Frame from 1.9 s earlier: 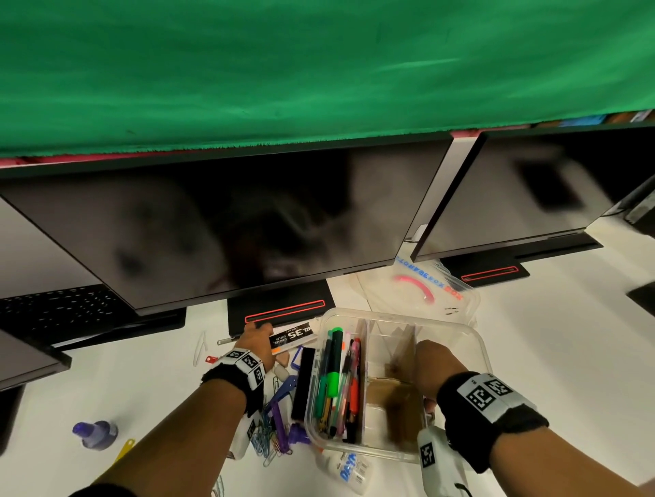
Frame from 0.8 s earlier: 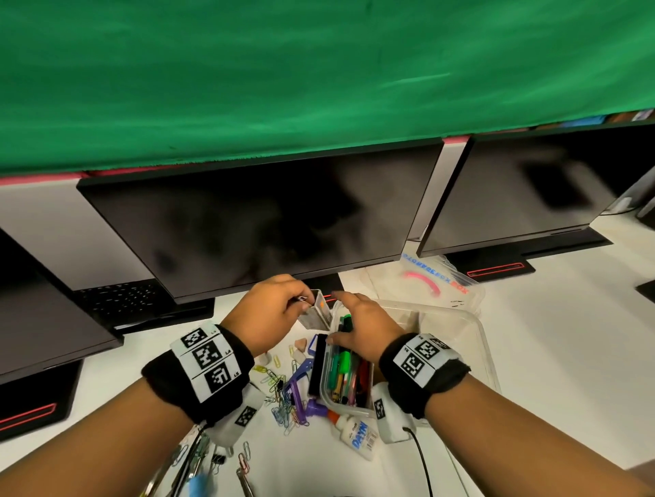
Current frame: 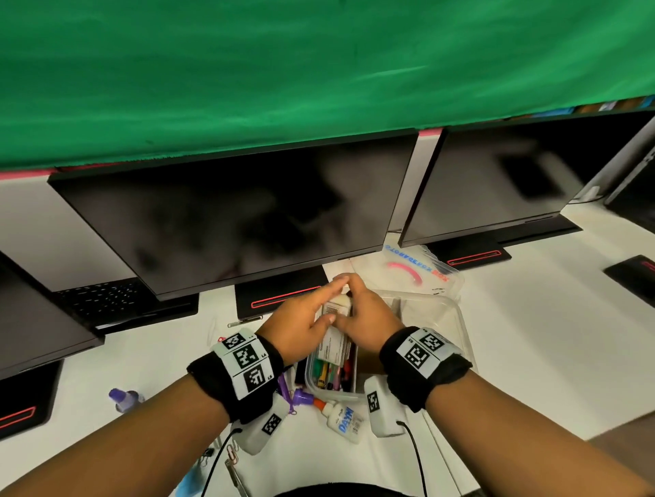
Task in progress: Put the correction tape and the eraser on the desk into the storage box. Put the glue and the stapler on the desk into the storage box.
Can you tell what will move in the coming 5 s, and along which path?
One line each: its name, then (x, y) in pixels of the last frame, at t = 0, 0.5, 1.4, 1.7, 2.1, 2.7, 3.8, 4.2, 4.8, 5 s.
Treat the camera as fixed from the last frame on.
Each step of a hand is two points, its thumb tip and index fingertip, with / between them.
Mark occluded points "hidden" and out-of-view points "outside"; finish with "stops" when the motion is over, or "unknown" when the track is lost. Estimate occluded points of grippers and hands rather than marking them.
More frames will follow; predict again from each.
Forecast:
small box of staples: (336, 333) (414, 297) (415, 326) (423, 366) (423, 384) (425, 387) stops
ink bottle with purple cap: (126, 401) (126, 401) (126, 401) (126, 401) (126, 401) (126, 401) (127, 400) (150, 401) (201, 390) (201, 390)
red hole punch with black base: (303, 352) (303, 352) (303, 352) (303, 352) (303, 352) (303, 352) (310, 343) (317, 344) (280, 348) (277, 347)
pile of coloured paper clips: (268, 391) (268, 391) (268, 391) (268, 391) (268, 391) (268, 391) (268, 391) (268, 391) (240, 402) (235, 405)
left hand: (333, 314)/(346, 270) (323, 364)/(329, 317) (322, 365)/(323, 320) (321, 366)/(323, 319) (321, 367)/(322, 321) (321, 364)/(319, 322) (128, 395)/(132, 375) (145, 393)/(153, 387) (196, 387)/(205, 371) (194, 387)/(202, 369)
right hand: (329, 312)/(333, 285) (433, 289)/(420, 269) (420, 319)/(414, 305) (428, 348)/(426, 343) (422, 395)/(421, 387) (425, 402)/(410, 382) (277, 385)/(278, 359) (287, 382)/(294, 345) (266, 406)/(261, 380) (262, 402)/(256, 378)

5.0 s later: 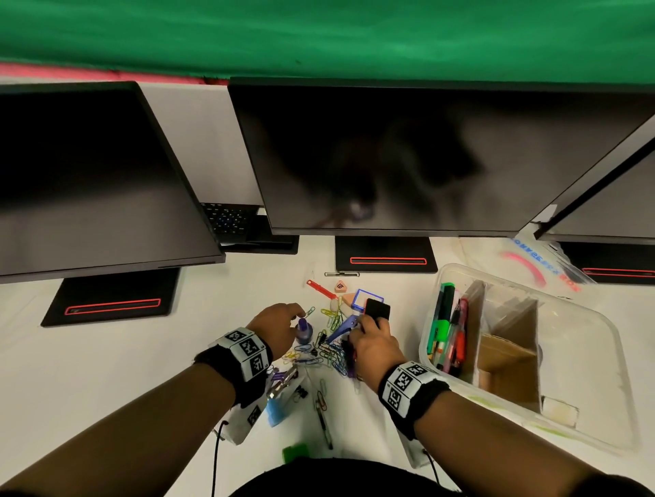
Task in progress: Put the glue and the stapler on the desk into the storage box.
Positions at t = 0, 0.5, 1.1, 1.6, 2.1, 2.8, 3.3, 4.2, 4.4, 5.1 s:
red hole punch with black base: (377, 310) (410, 292) (618, 360) (613, 387) (608, 418) stops
white glue bottle with orange cap: (433, 402) (433, 402) (433, 402) (433, 402) (428, 397) (463, 393) (496, 390) (554, 381) stops
left hand: (297, 325)/(303, 310) (322, 315)/(328, 298) (446, 368)/(448, 296) (448, 376)/(448, 296) (444, 373)/(445, 298) (443, 373)/(445, 300) (444, 371)/(445, 300) (440, 368)/(442, 298) (425, 330)/(423, 286) (360, 324)/(370, 313)
right hand: (355, 359)/(351, 334) (414, 293)/(403, 270) (620, 353)/(615, 337) (555, 405)/(578, 409) (452, 421)/(440, 407) (421, 411)/(409, 402) (525, 379)/(524, 370) (565, 368)/(574, 369) (550, 357)/(550, 351) (461, 396)/(458, 353)

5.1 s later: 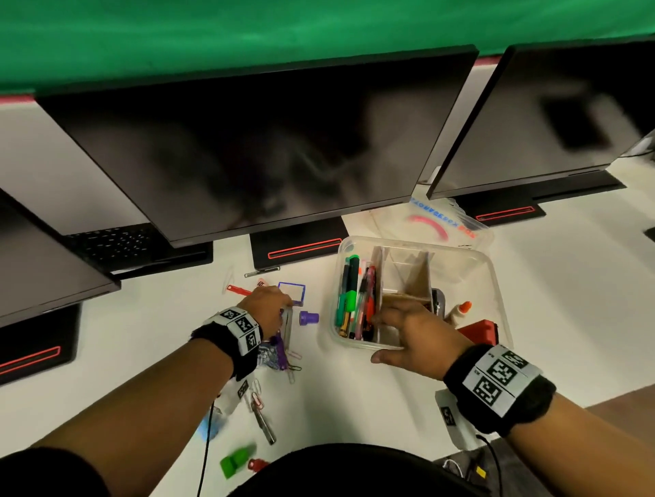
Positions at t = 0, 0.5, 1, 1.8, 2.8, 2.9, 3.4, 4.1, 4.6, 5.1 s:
ink bottle with purple cap: (215, 340) (213, 344) (239, 310) (442, 250) (452, 294) (461, 289) stops
blue and grey stapler: hidden (268, 325) (268, 325) (268, 325) (268, 325) (268, 325) (268, 325) (276, 324) (285, 297) (369, 293)
left hand: (282, 316)/(292, 303) (210, 346)/(221, 326) (245, 298)/(249, 291) (343, 324)/(348, 294) (338, 338)/(337, 327) (338, 337)/(338, 325) (274, 304)/(280, 301) (268, 325)/(259, 327) (269, 311)/(276, 316) (350, 298)/(356, 291)
right hand: (369, 357)/(366, 319) (330, 341)/(335, 332) (326, 337)/(333, 329) (429, 252)/(432, 248) (453, 296)/(466, 286) (454, 292)/(467, 284) (433, 277)/(434, 269) (380, 350)/(369, 342) (374, 349)/(369, 344) (376, 281)/(374, 278)

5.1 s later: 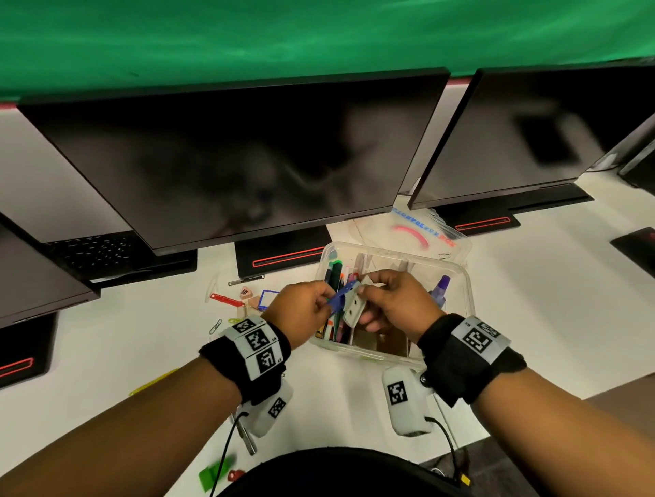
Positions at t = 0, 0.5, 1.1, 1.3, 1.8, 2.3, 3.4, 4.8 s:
blue and grey stapler: (350, 299) (407, 263) (414, 312) (414, 313) (414, 313) (414, 313) hidden hidden
small flat blue-edged box: (268, 299) (268, 299) (268, 299) (268, 299) (268, 299) (284, 301) (356, 297) (418, 273)
left hand: (332, 305)/(338, 298) (333, 328)/(335, 306) (329, 339)/(331, 313) (328, 338)/(330, 314) (281, 295)/(284, 283) (273, 311)/(286, 284) (363, 309)/(365, 266) (328, 332)/(325, 281)
right hand: (357, 288)/(355, 285) (411, 258)/(412, 245) (420, 297)/(425, 297) (420, 305)/(421, 305) (407, 293)/(406, 281) (367, 357)/(355, 347) (370, 296)/(370, 303) (424, 271)/(433, 267)

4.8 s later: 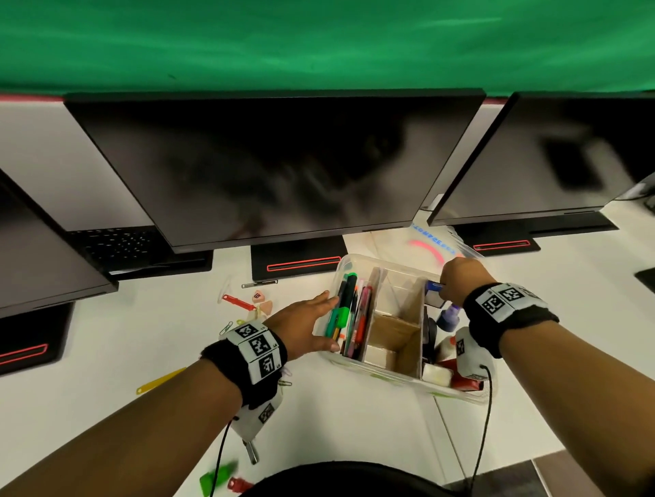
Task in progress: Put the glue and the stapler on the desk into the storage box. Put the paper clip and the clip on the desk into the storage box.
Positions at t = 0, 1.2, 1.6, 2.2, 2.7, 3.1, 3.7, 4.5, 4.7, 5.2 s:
small flat blue-edged box: (435, 292) (433, 360) (422, 361) (401, 362) stops
small purple stamp: (300, 332) (300, 332) (300, 332) (300, 332) (300, 332) hidden hidden (322, 350) (388, 331) (386, 345)
small green stamp: (216, 479) (216, 479) (216, 479) (216, 479) (216, 479) (216, 479) (216, 479) (299, 345) (371, 325) (366, 342)
small light blue stamp: (191, 440) (191, 440) (191, 440) (191, 440) (191, 440) (202, 443) (185, 411) (223, 370) (278, 342) (382, 328)
small pink stamp: hidden hidden hidden (126, 464) hidden hidden hidden (214, 372) (266, 345) (363, 329)
left hand: (340, 345)/(340, 293) (332, 337)/(333, 292) (211, 360)/(225, 336) (135, 445)/(151, 407) (161, 456)/(182, 422) (191, 447)/(219, 417) (175, 422)/(195, 394) (221, 378)/(231, 355) (276, 352)/(288, 329) (378, 341)/(391, 314)
right hand: (441, 291)/(450, 287) (428, 337)/(435, 340) (276, 375)/(277, 371) outside (275, 462)/(247, 439) (275, 362)/(258, 350) (229, 417)/(220, 420) (291, 362)/(289, 346) (374, 340)/(370, 328) (403, 361)/(403, 339)

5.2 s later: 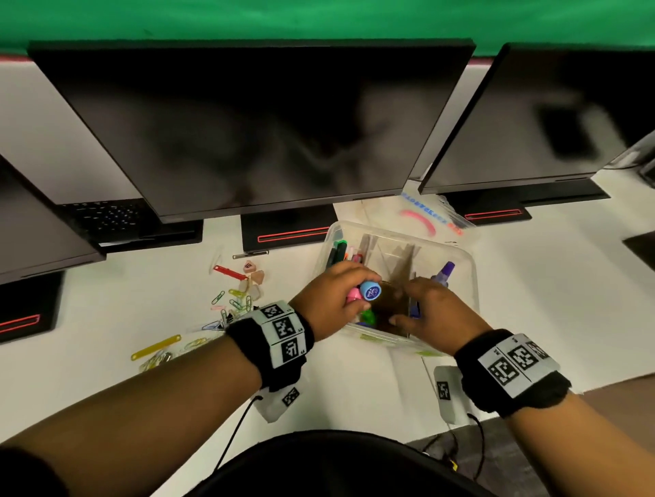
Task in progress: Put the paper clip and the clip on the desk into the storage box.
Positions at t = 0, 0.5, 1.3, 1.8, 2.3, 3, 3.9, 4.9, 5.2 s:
clear plastic storage box: (397, 287) (390, 284) (365, 276) stops
small purple stamp: (374, 308) (373, 322) hidden hidden hidden hidden hidden hidden hidden
small light blue stamp: (370, 291) hidden hidden hidden hidden (350, 314) hidden hidden hidden
small pink stamp: (354, 295) (345, 314) (345, 314) (345, 314) (345, 314) (345, 314) hidden hidden hidden
small pastel erasers: (253, 278) (253, 278) (256, 280) (268, 296) (262, 323) hidden hidden hidden hidden
red paper fastener strip: (230, 273) (230, 273) (230, 273) (230, 273) (231, 287) (233, 308) hidden (233, 309) (233, 309)
purple paper fastener strip: (270, 329) (270, 329) (270, 329) (270, 329) (270, 329) (270, 329) (270, 329) (270, 329) (261, 342)
left hand: (366, 301)/(379, 275) (338, 313)/(342, 305) (248, 291)/(256, 260) (261, 306)/(276, 281) (254, 321)/(266, 308) (208, 312)/(224, 295) (273, 288)/(287, 267) (211, 290)/(226, 284) (154, 337)/(167, 323)
right hand: (391, 321)/(391, 301) (384, 343)/(377, 334) (336, 330)/(337, 321) (334, 332)/(336, 318) (283, 330)/(285, 331) (256, 328)/(247, 313) (349, 300)/(343, 289) (286, 316)/(282, 317) (258, 337)/(254, 333)

